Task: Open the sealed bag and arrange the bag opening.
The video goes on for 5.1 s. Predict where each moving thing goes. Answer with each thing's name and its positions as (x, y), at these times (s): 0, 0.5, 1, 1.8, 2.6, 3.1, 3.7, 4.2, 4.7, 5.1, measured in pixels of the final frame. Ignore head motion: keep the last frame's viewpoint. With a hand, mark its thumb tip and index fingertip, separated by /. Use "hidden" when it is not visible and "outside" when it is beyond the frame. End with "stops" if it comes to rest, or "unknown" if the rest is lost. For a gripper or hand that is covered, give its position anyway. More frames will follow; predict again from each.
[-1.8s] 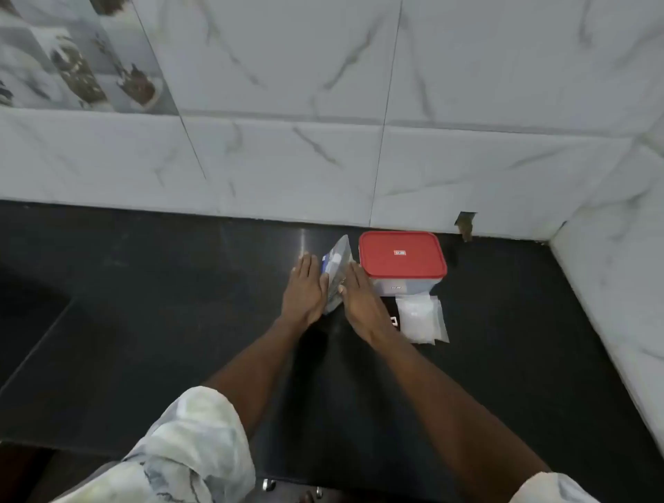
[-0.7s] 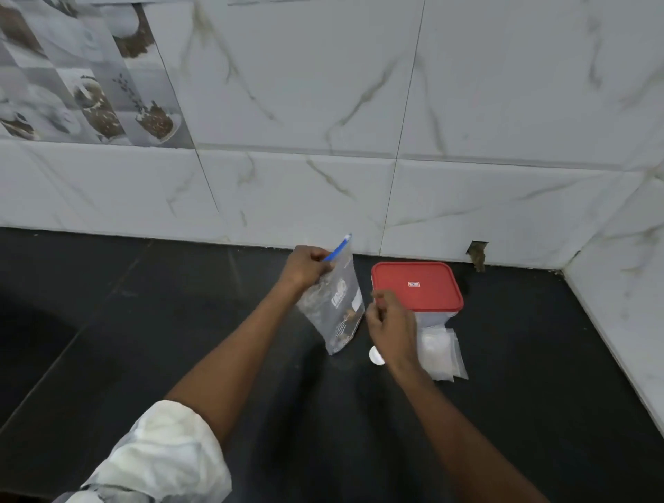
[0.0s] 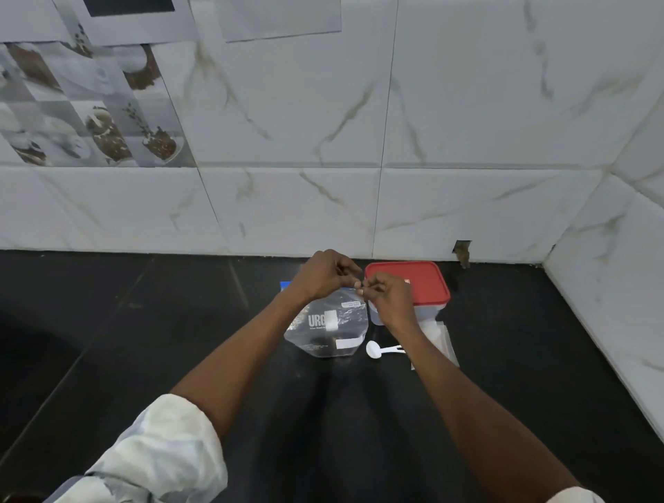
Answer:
clear zip bag with blue seal: (327, 322) (329, 321) (332, 322) (341, 323) (337, 326) (334, 342) (334, 353) (336, 359) (338, 363) (338, 355)
left hand: (356, 284)/(358, 275) (352, 291)/(351, 289) (307, 286)/(304, 285) (336, 310)/(335, 309) (317, 322)/(322, 318) (329, 317)/(333, 317) (328, 328)/(335, 332) (327, 330)/(341, 345) (324, 322)/(335, 343) (313, 313)/(325, 332)
right hand: (359, 292)/(361, 290) (368, 296)/(371, 297) (377, 296)/(381, 297) (350, 304)/(353, 302) (352, 329)/(344, 328) (346, 326)/(339, 325) (343, 326)/(335, 332) (343, 332)/(335, 342) (347, 330)/(344, 342) (364, 325)/(353, 339)

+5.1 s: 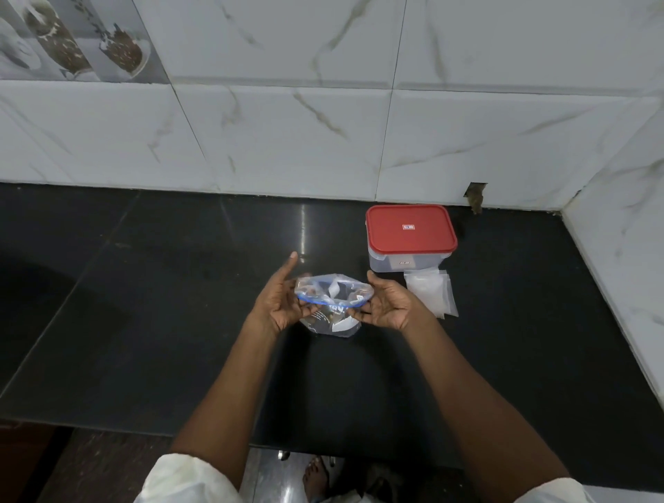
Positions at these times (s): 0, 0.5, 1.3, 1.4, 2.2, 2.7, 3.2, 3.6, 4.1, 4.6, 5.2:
clear zip bag with blue seal: (333, 304) (333, 306) (330, 293) (329, 290) (335, 307) (332, 305) (336, 306) (334, 315) (335, 312) (338, 310) (341, 312)
left hand: (307, 261)/(321, 280) (327, 294)/(323, 283) (322, 294)/(323, 292) (313, 290)/(320, 287) (313, 291)/(315, 279) (309, 298)/(316, 291) (310, 306)/(321, 297) (319, 308)/(331, 310) (310, 297)/(330, 298) (310, 289)/(330, 294) (306, 305)/(307, 302)
right hand: (361, 274)/(350, 288) (342, 289)/(346, 277) (347, 292)/(342, 285) (346, 291)/(341, 286) (365, 285)/(357, 287) (362, 295)/(359, 293) (358, 301)/(353, 295) (365, 310)/(354, 305) (360, 296)/(343, 304) (356, 284)/(342, 295) (370, 302)/(374, 286)

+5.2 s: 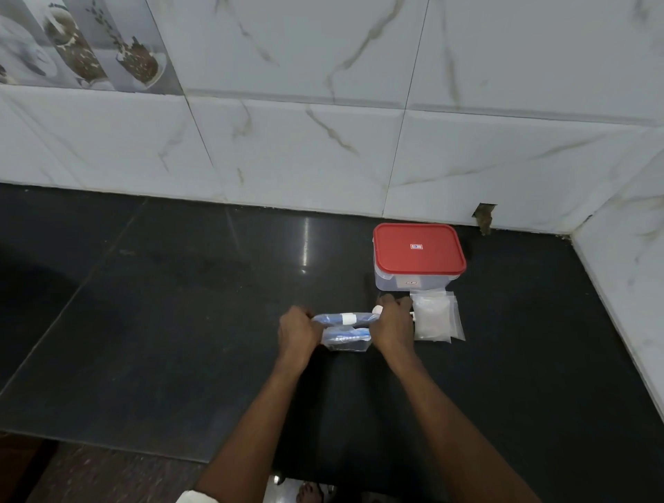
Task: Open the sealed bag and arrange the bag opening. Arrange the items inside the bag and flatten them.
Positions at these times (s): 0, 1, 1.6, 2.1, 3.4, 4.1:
left hand: (310, 322)/(311, 319) (315, 318)/(326, 316) (335, 319)/(330, 305) (328, 321)/(324, 308) (331, 329)/(331, 321) (321, 330)/(336, 315)
right hand: (375, 322)/(380, 306) (368, 320)/(359, 309) (353, 318)/(351, 308) (355, 318)/(355, 313) (356, 329)/(355, 315) (372, 325)/(362, 318)

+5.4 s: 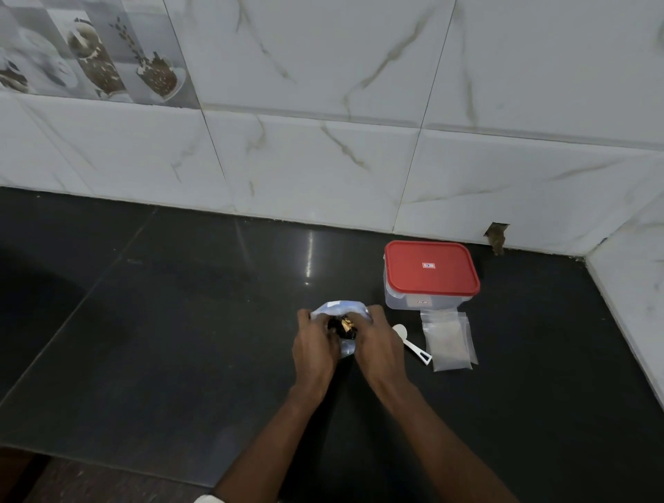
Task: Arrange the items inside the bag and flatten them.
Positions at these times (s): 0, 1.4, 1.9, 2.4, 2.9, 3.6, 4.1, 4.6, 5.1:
clear zip bag with blue seal: (342, 325) (351, 342) (352, 342) (355, 343) (349, 344) (349, 342) (351, 339) (348, 339) (342, 338)
black and orange dried snack mix: (345, 327) (352, 342) (352, 343) (355, 344) (348, 345) (349, 341) (350, 339) (348, 338) (344, 337)
left hand: (326, 333)/(330, 320) (332, 352)/(340, 336) (330, 351)/(336, 345) (336, 344)/(341, 341) (326, 342)/(335, 330) (325, 342)/(336, 331) (335, 347)/(339, 323) (321, 337)/(329, 323) (328, 339)/(326, 320)
right hand: (358, 332)/(349, 317) (367, 343)/(357, 331) (380, 339)/(369, 330) (367, 338)/(363, 334) (363, 350)/(350, 334) (372, 334)/(365, 334) (362, 350)/(359, 330) (372, 334)/(366, 335) (360, 340)/(348, 321)

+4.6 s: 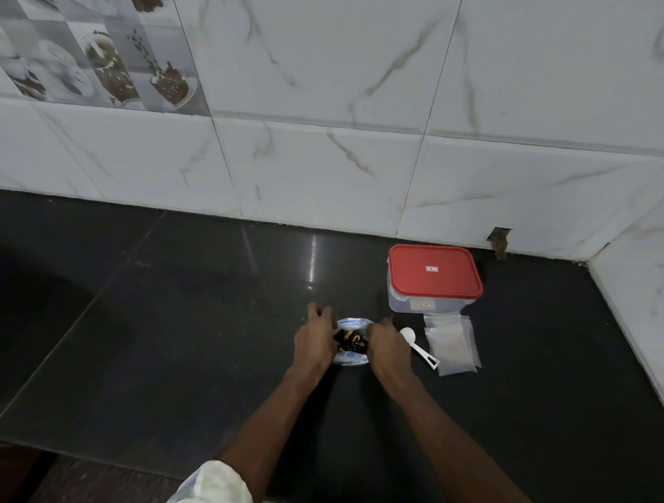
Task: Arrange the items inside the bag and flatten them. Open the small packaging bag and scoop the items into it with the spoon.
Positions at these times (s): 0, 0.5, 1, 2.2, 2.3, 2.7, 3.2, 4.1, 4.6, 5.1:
left hand: (325, 339)/(333, 326) (332, 341)/(330, 323) (340, 320)/(330, 314) (323, 332)/(326, 331) (320, 332)/(325, 330) (333, 321)/(325, 329) (347, 315)/(336, 315) (332, 322)/(319, 338) (330, 332)/(327, 348) (397, 371)/(404, 383)
right hand: (376, 337)/(370, 338) (364, 343)/(352, 324) (347, 369)/(345, 346) (375, 343)/(358, 327) (376, 342)/(359, 326) (357, 348)/(350, 323) (355, 365)/(342, 345) (387, 350)/(380, 332) (459, 344)/(469, 332) (477, 346)/(475, 338)

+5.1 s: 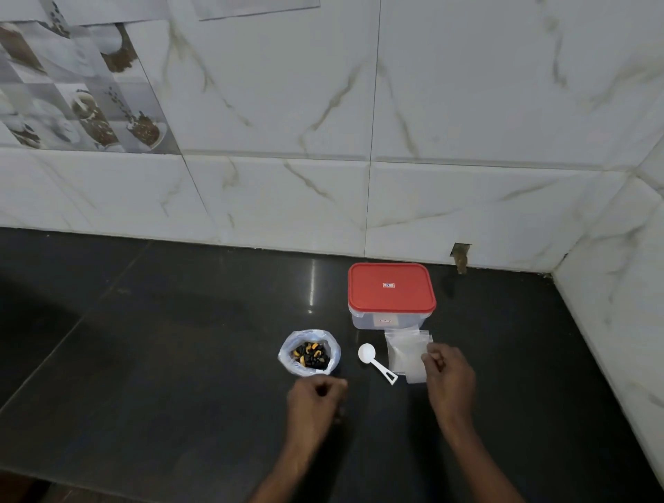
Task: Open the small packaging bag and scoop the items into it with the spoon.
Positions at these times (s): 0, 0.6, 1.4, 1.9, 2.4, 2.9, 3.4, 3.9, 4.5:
white plastic measuring spoon: (377, 363) (377, 363) (374, 362) (372, 361) (370, 332) (321, 347) (325, 347) stops
small clear packaging bag: (414, 356) (374, 365) (354, 369) (308, 353) (268, 344) (263, 361) (284, 370) stops
left hand: (342, 384)/(348, 395) (366, 360)/(370, 350) (373, 390)/(354, 336) (311, 352)/(294, 327) (261, 334)/(257, 326) (273, 353)/(261, 339) (295, 363)/(267, 337) (300, 367)/(270, 333) (299, 367)/(269, 332)
right hand: (428, 358)/(425, 351) (388, 362)/(384, 358) (372, 351)/(363, 349) (389, 361)/(388, 370) (377, 349)/(378, 357) (328, 387)/(327, 376) (323, 390)/(325, 378) (331, 353)/(329, 362) (336, 351)/(331, 359)

